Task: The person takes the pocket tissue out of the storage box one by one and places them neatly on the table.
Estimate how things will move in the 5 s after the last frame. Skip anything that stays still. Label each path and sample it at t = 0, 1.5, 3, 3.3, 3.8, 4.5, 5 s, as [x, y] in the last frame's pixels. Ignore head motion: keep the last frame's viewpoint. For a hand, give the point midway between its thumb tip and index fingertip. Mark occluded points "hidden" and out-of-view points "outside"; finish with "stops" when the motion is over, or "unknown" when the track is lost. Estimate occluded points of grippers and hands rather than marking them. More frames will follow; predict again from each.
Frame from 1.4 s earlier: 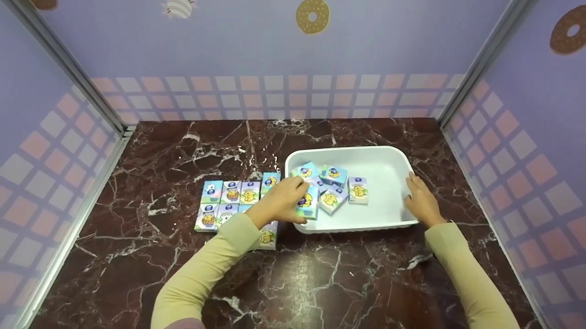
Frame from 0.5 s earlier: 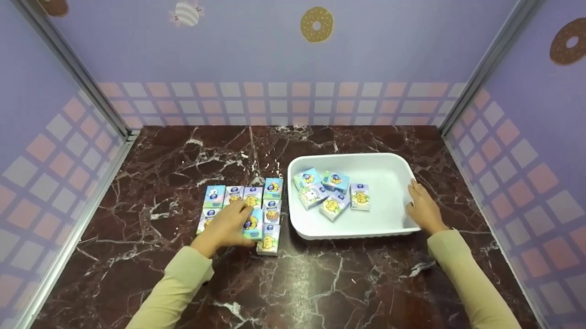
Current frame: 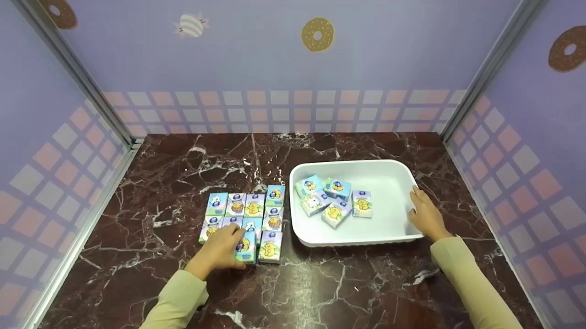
left hand: [243, 246] [247, 243] [311, 211] [318, 206] [332, 207] stops

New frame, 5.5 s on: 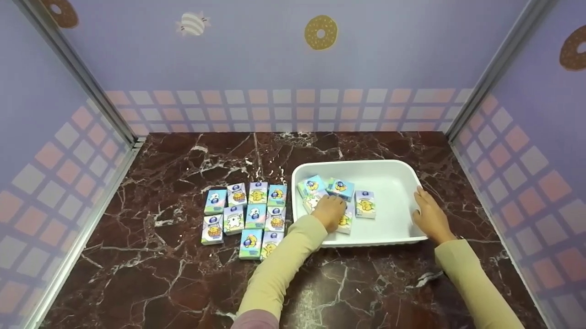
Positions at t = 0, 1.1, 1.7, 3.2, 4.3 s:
purple tissue pack with yellow cartoon: [343, 218] [340, 200] [317, 199] [231, 238] [229, 246]
left hand: [335, 207] [331, 194] [310, 193] [224, 232] [220, 238]

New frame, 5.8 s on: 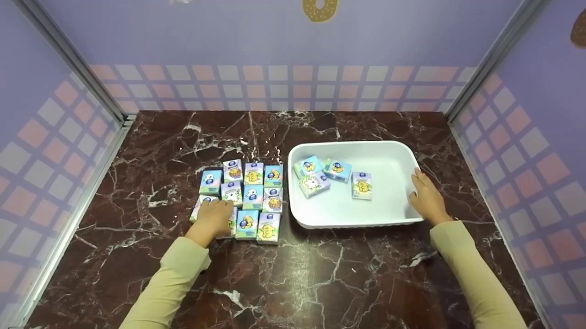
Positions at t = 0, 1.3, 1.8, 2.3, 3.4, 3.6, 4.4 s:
purple tissue pack with white cartoon: [314, 184] [314, 184] [318, 184] [321, 189] [322, 192] [322, 193] [321, 186]
left hand: [229, 211] [304, 182] [305, 185] [307, 190] [314, 186] [314, 188] [314, 181]

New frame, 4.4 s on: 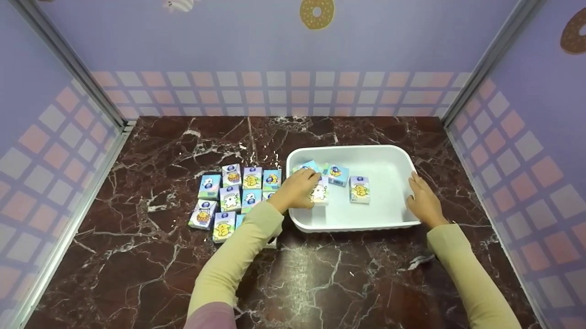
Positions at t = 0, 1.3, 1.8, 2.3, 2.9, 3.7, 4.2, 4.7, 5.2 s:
purple tissue pack with white cartoon: [319, 190] [274, 201] [246, 203] [213, 213] [196, 235] [201, 241] [205, 239] stops
left hand: [312, 185] [271, 194] [242, 198] [208, 207] [188, 230] [194, 236] [198, 234] stops

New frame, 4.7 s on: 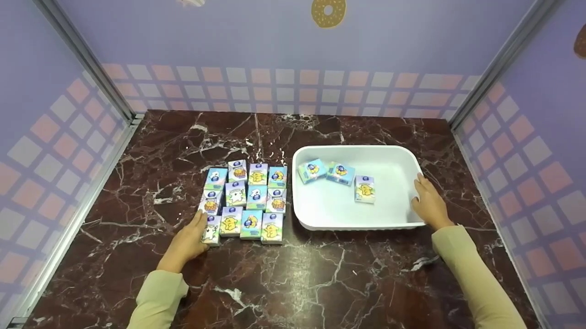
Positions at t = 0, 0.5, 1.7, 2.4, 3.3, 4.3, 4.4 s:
left hand: [203, 226] [204, 223] [204, 189] [210, 174] [217, 180] [216, 213] [210, 218]

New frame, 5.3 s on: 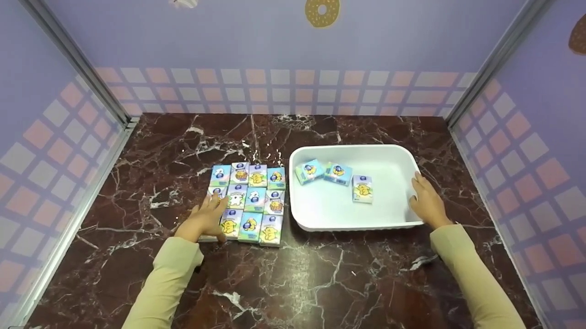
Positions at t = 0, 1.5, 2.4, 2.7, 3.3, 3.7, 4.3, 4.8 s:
left hand: [224, 212] [254, 164] [291, 147] [309, 154] [310, 171] [309, 180] [310, 177] [310, 172]

